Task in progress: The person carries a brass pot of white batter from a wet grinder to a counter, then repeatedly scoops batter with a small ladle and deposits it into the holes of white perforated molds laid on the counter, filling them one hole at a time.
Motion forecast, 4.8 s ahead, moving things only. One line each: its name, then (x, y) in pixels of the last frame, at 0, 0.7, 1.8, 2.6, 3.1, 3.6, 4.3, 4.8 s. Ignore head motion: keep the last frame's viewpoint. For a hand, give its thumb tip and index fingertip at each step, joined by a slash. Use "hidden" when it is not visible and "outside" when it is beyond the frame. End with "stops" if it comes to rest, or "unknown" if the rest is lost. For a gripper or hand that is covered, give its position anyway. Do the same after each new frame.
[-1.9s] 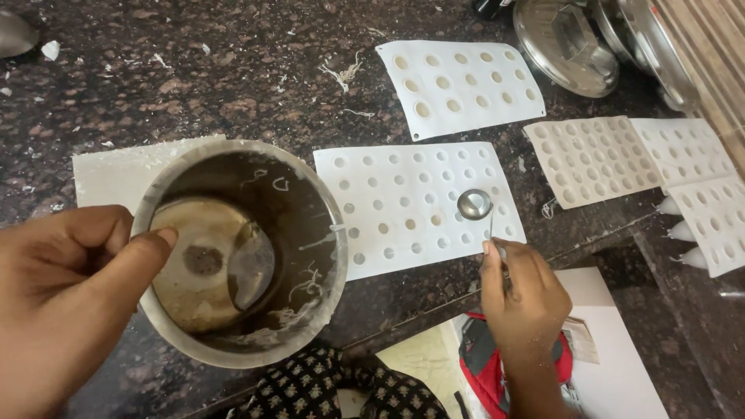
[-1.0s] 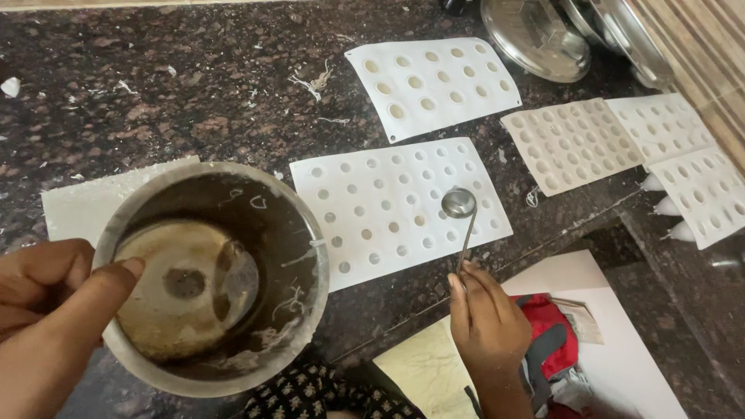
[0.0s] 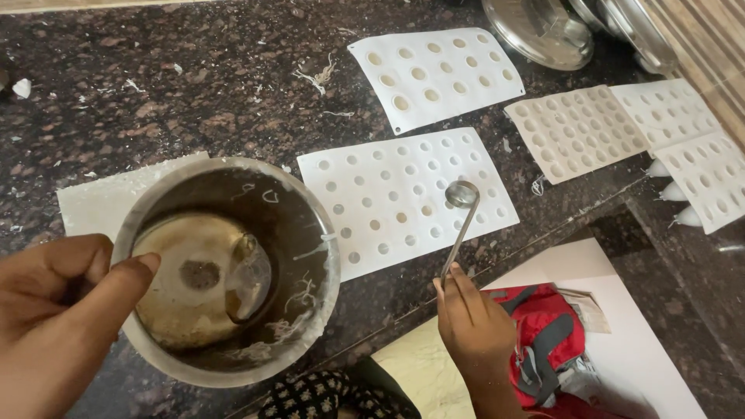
brass-tinted metal pot: (226, 271) (223, 270) (256, 289) (260, 291) (245, 285) (222, 282) (221, 262) (226, 261)
small steel ladle: (468, 221) (461, 231) (290, 317) (307, 338) (418, 244) (456, 228) (441, 238) (440, 244)
left hand: (145, 260)/(95, 313) (138, 265)/(92, 316) (223, 292)/(185, 314) (238, 299)/(209, 322) (231, 297)/(211, 321) (131, 293)/(117, 335) (130, 265)/(91, 333) (139, 266)/(98, 329)
right hand: (440, 283)/(452, 281) (432, 293)/(441, 295) (316, 351)/(317, 334) (323, 347)/(319, 333) (493, 228)/(490, 233) (505, 215)/(499, 223) (467, 263)/(476, 261) (455, 287)/(461, 277)

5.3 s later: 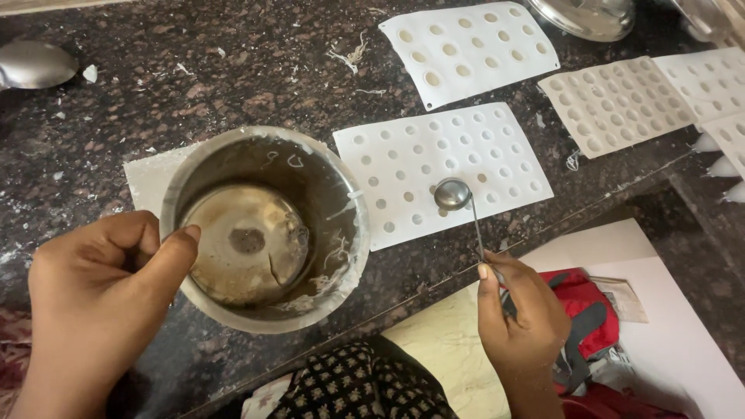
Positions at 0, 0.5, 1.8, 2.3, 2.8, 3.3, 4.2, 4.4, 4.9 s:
brass-tinted metal pot: (264, 229) (270, 228) (280, 248) (270, 256) (286, 249) (287, 245) (363, 117) (360, 144) (386, 111)
small steel ladle: (475, 216) (476, 218) (322, 248) (298, 295) (306, 279) (319, 266) (430, 163) (429, 162) (441, 158)
left hand: (188, 235)/(154, 291) (192, 233)/(162, 282) (241, 241)/(216, 267) (252, 262)/(216, 274) (262, 235)/(220, 249) (285, 190)/(244, 193) (333, 116)/(296, 118) (354, 104)/(345, 90) (370, 106)/(367, 98)
right hand: (486, 270)/(491, 262) (481, 288)/(483, 278) (360, 305)/(363, 288) (318, 331)/(321, 319) (339, 354)/(330, 331) (365, 335)/(362, 316) (469, 231)/(477, 210) (470, 229)/(477, 208) (480, 217)/(484, 199)

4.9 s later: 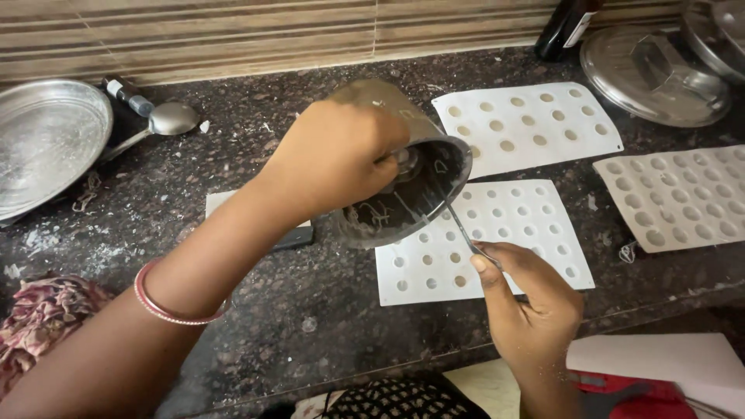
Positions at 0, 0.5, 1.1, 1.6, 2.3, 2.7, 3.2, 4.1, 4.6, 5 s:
small steel ladle: (447, 204) (441, 203) (440, 212) (438, 215) (438, 211) (438, 213) (436, 218) stops
left hand: (383, 158)/(381, 153) (387, 161)/(388, 149) (392, 167)/(389, 160) (389, 169)/(388, 162) (389, 164)/(387, 166) (391, 163)/(383, 171) (394, 166)/(387, 171) stops
right hand: (481, 261)/(486, 244) (474, 259)/(478, 243) (467, 262)/(469, 249) (463, 261)/(466, 249) (462, 259)/(466, 246) (461, 258)/(465, 246) (458, 259)/(462, 247) stops

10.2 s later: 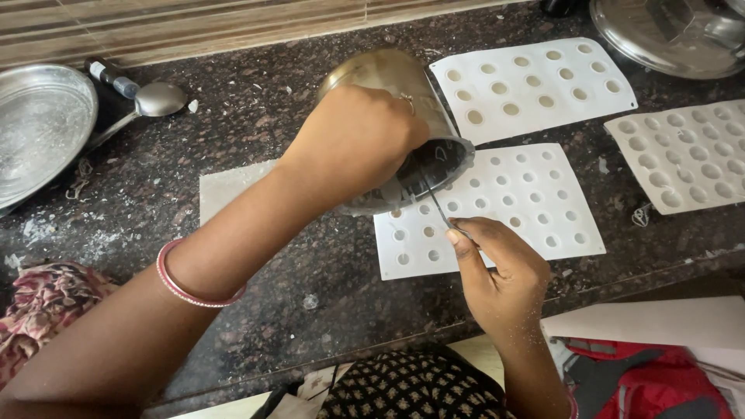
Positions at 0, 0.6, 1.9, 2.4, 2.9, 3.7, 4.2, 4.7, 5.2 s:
brass-tinted metal pot: (393, 128) (394, 125) (426, 119) (427, 116) (426, 117) (430, 114) (434, 107) (439, 98) (442, 93)
small steel ladle: (433, 196) (434, 196) (461, 195) (461, 195) (461, 196) (464, 195) (464, 196) (466, 194) (470, 196)
left hand: (398, 138)/(392, 145) (396, 141)/(394, 146) (430, 133)/(427, 135) (427, 150)/(429, 145) (429, 147)/(431, 148) (429, 148)/(431, 151) (436, 151)/(430, 154) (439, 149)/(434, 153) (444, 150)/(435, 152)
right hand: (454, 232)/(457, 223) (454, 232)/(458, 221) (478, 228)/(483, 216) (476, 229)/(482, 217) (475, 228)/(481, 216) (476, 225)/(481, 213) (475, 224)/(481, 212) (479, 222)/(483, 211) (480, 223)/(487, 211)

